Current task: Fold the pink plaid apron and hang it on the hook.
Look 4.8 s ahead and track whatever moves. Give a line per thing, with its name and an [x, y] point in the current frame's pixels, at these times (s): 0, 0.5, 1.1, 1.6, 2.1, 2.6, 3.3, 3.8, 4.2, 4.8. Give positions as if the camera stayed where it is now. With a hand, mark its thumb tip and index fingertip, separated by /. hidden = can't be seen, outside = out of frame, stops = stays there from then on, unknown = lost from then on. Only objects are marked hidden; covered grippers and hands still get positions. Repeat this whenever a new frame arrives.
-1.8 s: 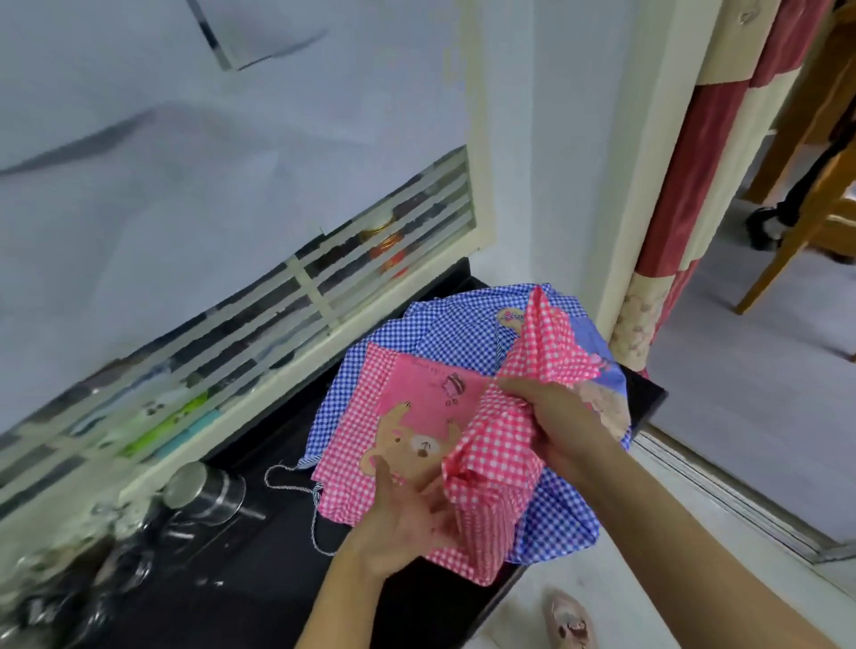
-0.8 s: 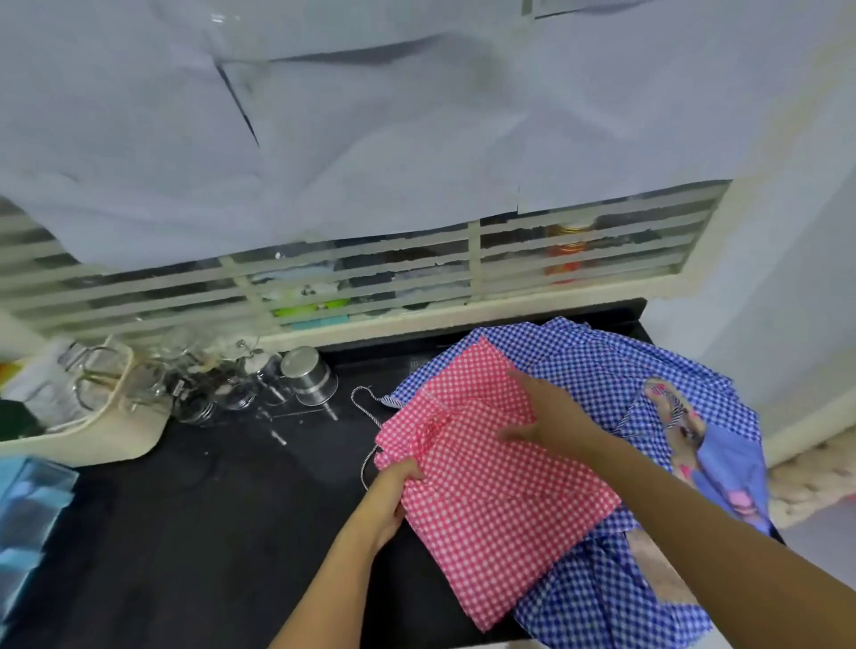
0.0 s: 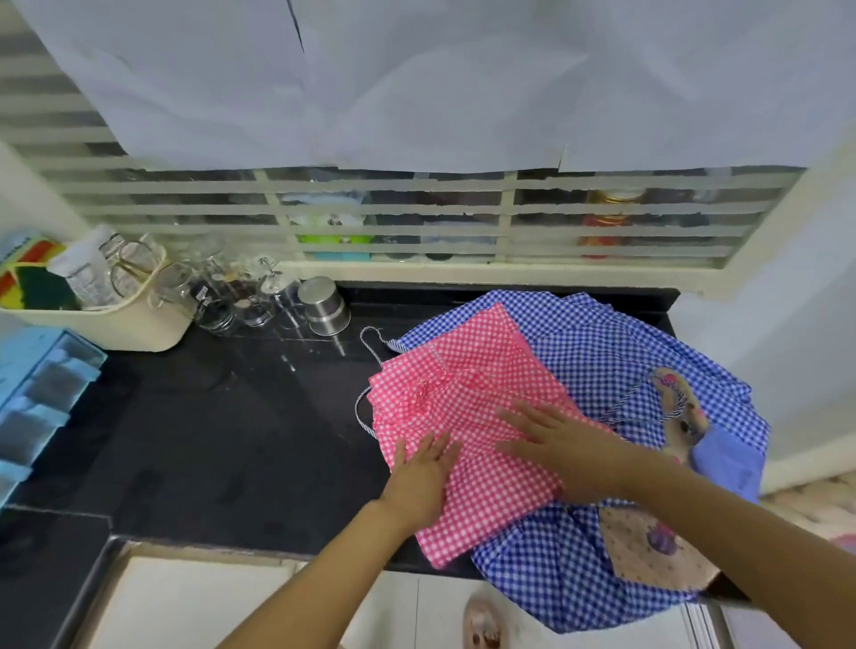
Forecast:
pink plaid apron: [475, 428] [471, 427] [496, 433] [494, 415] [503, 415] [505, 424] [485, 424] [491, 422] [491, 417] [463, 332]
left hand: [433, 485]/[457, 430] [422, 533]/[444, 459] [424, 476]/[434, 470] [424, 403]/[429, 421] [511, 427]/[510, 377] [492, 408]/[487, 362] [449, 373]/[409, 352] [454, 422]/[425, 425] [453, 429]/[454, 426] [434, 283]/[434, 278]
right hand: [547, 490]/[489, 435] [564, 450]/[522, 433] [545, 434]/[527, 418] [556, 415]/[569, 441] [582, 428]/[608, 435] [676, 362]/[674, 375] [504, 428]/[500, 374] [509, 430]/[510, 366] [503, 423]/[502, 381] [553, 407]/[537, 400]

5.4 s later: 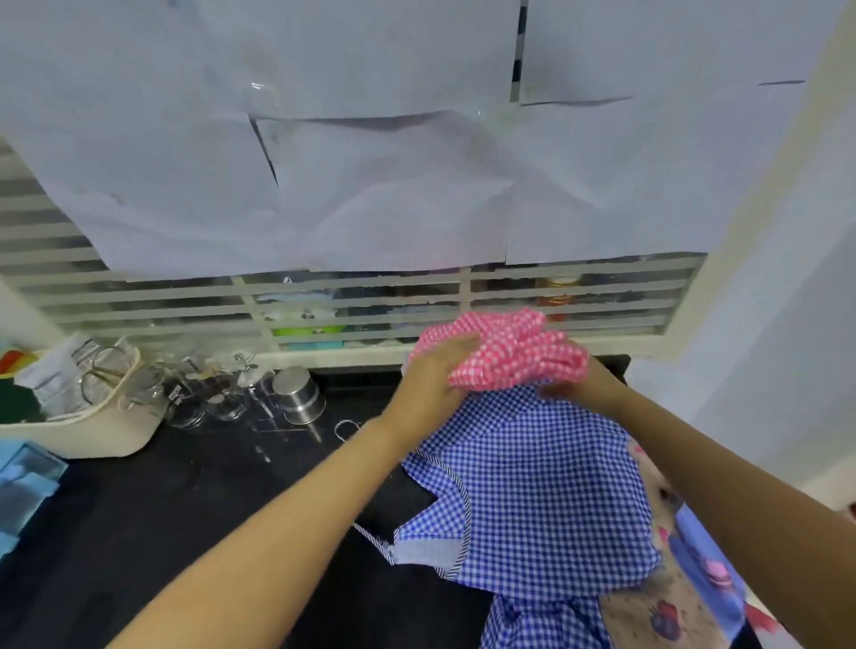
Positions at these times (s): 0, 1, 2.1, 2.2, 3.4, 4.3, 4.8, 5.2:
pink plaid apron: [502, 351] [488, 513] [491, 489] [491, 489] [488, 488] [487, 469] [499, 459] [501, 453]
left hand: [476, 368]/[492, 359] [483, 578]/[484, 579] [491, 511]/[479, 502] [484, 501]/[478, 498] [470, 514]/[472, 510] [468, 462]/[456, 451] [493, 473]/[478, 431] [475, 460]/[486, 436]
right hand: [527, 380]/[525, 355] [545, 616]/[490, 515] [512, 507]/[502, 512] [512, 508]/[505, 515] [545, 557]/[505, 510] [509, 456]/[522, 444] [517, 440]/[526, 462] [517, 433]/[527, 456]

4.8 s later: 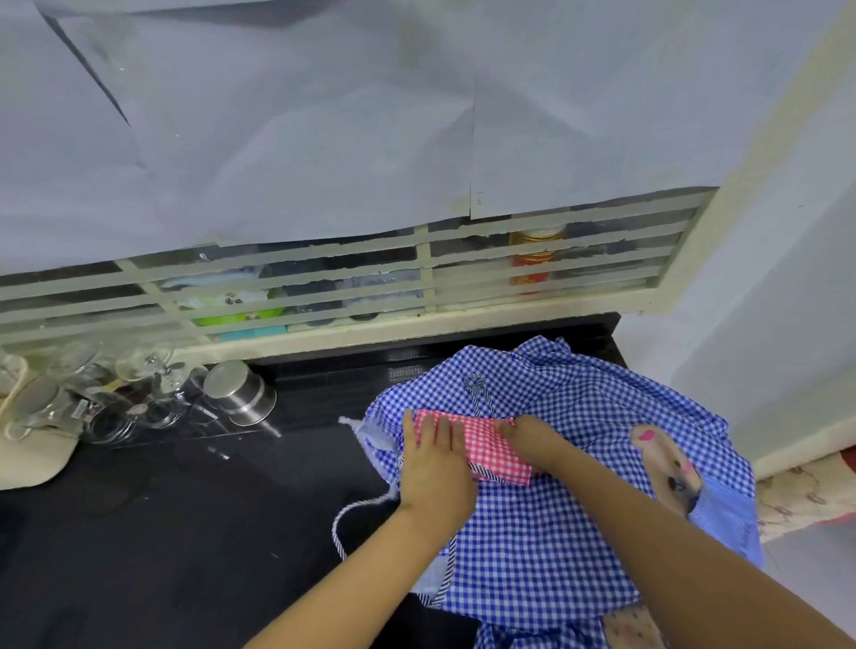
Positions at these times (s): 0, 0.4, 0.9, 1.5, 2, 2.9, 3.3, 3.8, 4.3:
pink plaid apron: [476, 446] [479, 436] [455, 412] [463, 520] [432, 524] [399, 558] [391, 524] [407, 501] [444, 551]
left hand: [470, 466]/[452, 417] [450, 447]/[462, 418] [468, 431]/[452, 409] [451, 507]/[471, 512] [444, 511]/[427, 484] [422, 544]/[427, 484] [416, 507]/[404, 453] [420, 472]/[421, 445] [472, 516]/[470, 474]
right hand: [496, 420]/[507, 445] [496, 412]/[508, 439] [486, 419]/[509, 367] [494, 491]/[493, 508] [461, 523]/[481, 510] [488, 554]/[521, 584] [547, 498]/[593, 526] [566, 450]/[522, 365] [601, 524]/[497, 451]

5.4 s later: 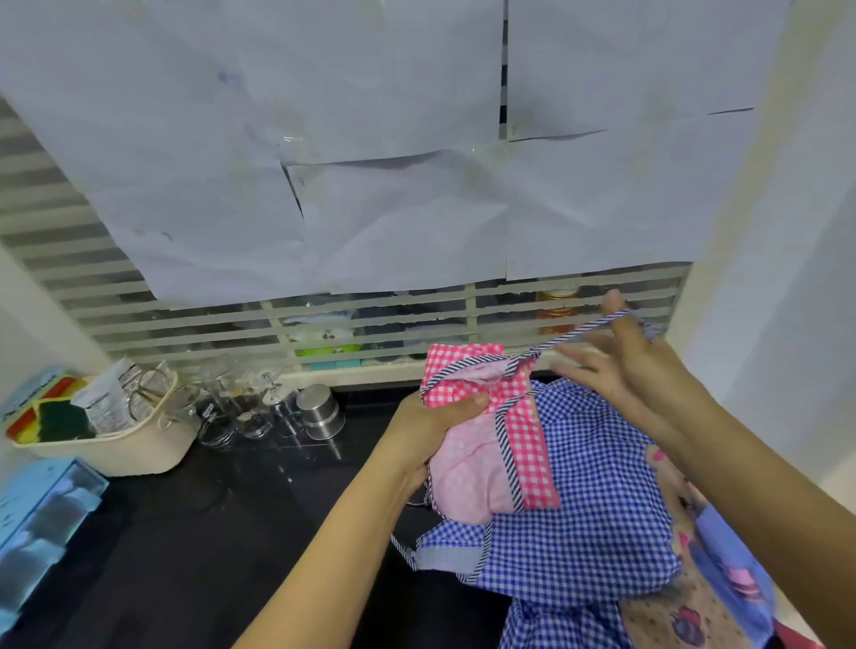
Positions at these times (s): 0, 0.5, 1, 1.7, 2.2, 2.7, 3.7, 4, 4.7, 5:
pink plaid apron: [488, 432] [490, 484] [525, 530] [444, 435] [466, 448] [491, 412] [509, 400] [508, 406] [494, 439] [471, 448]
left hand: [492, 406]/[484, 394] [500, 459]/[521, 428] [536, 495]/[549, 462] [453, 420]/[458, 405] [482, 430]/[479, 440] [471, 409]/[478, 416] [481, 375]/[479, 359] [478, 380]/[501, 363] [495, 406]/[487, 377] [461, 413]/[482, 392]
right hand: [588, 301]/[574, 307] [563, 390]/[492, 388] [464, 444]/[437, 418] [555, 416]/[601, 467] [600, 462]/[632, 478] [611, 439]/[677, 476] [519, 394]/[543, 317] [494, 362]/[550, 289] [488, 434]/[500, 395] [464, 437]/[488, 417]

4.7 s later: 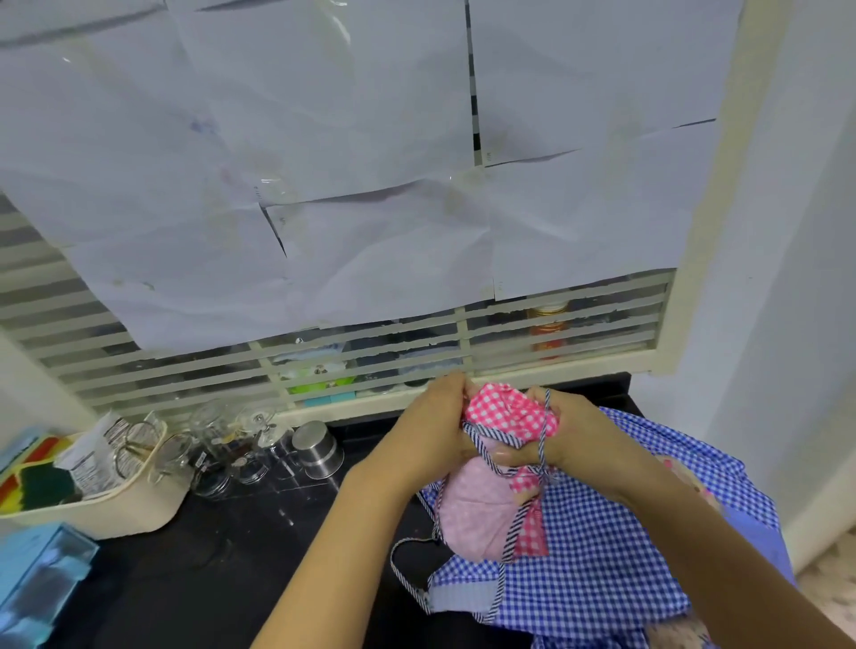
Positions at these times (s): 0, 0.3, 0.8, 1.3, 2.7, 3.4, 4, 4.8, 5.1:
pink plaid apron: [498, 471] [475, 484] [505, 436] [507, 435] [455, 411] [376, 330] [321, 183] [261, 81] [81, 4]
left hand: [495, 435]/[484, 405] [461, 447]/[480, 422] [520, 402]/[521, 411] [461, 379]/[451, 353] [422, 339]/[430, 329] [381, 359]/[321, 357] [311, 200]/[273, 193] [279, 93]/[269, 60] outside
right hand: [491, 467]/[499, 424] [467, 472]/[489, 449] [496, 405]/[506, 408] [491, 406]/[505, 408] [483, 357]/[479, 358] [386, 243]/[376, 257] [287, 153]/[308, 158] outside outside

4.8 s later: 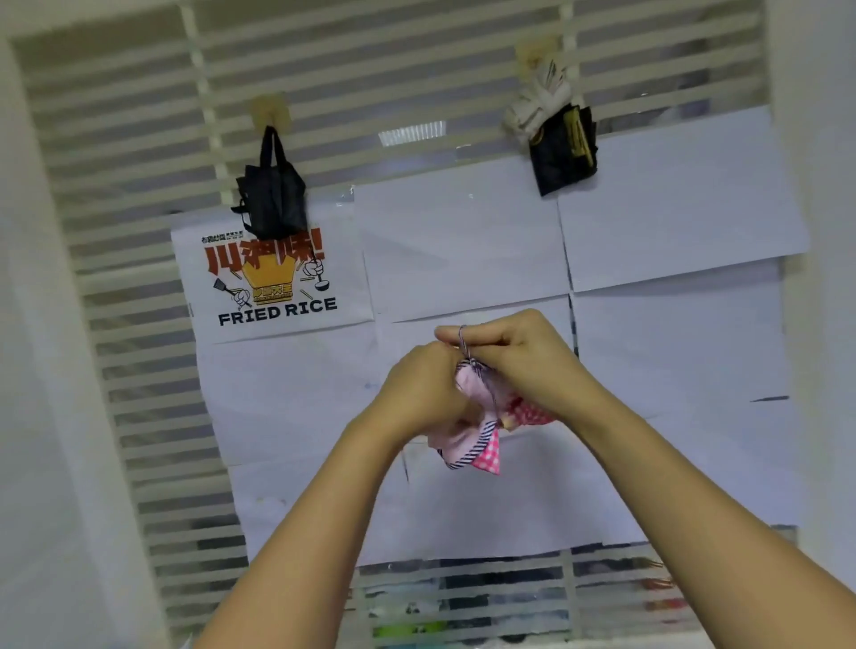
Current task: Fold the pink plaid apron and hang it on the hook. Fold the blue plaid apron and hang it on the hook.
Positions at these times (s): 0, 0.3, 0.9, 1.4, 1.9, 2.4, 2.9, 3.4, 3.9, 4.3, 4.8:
pink plaid apron: [484, 415] [388, 373] [279, 227] [259, 154] [267, 158] [258, 170] [208, 171] hidden hidden hidden hidden
left hand: [480, 410]/[478, 392] [386, 359]/[379, 326] [261, 231]/[273, 237] [237, 147]/[247, 158] [233, 160]/[238, 166] [222, 145]/[217, 169] [274, 422]/[259, 415] outside outside outside outside
right hand: [467, 354]/[436, 339] [360, 306]/[349, 308] [276, 171]/[270, 178] [268, 104]/[260, 108] [255, 126]/[262, 133] [246, 134]/[243, 124] [354, 381]/[321, 350] outside outside outside outside

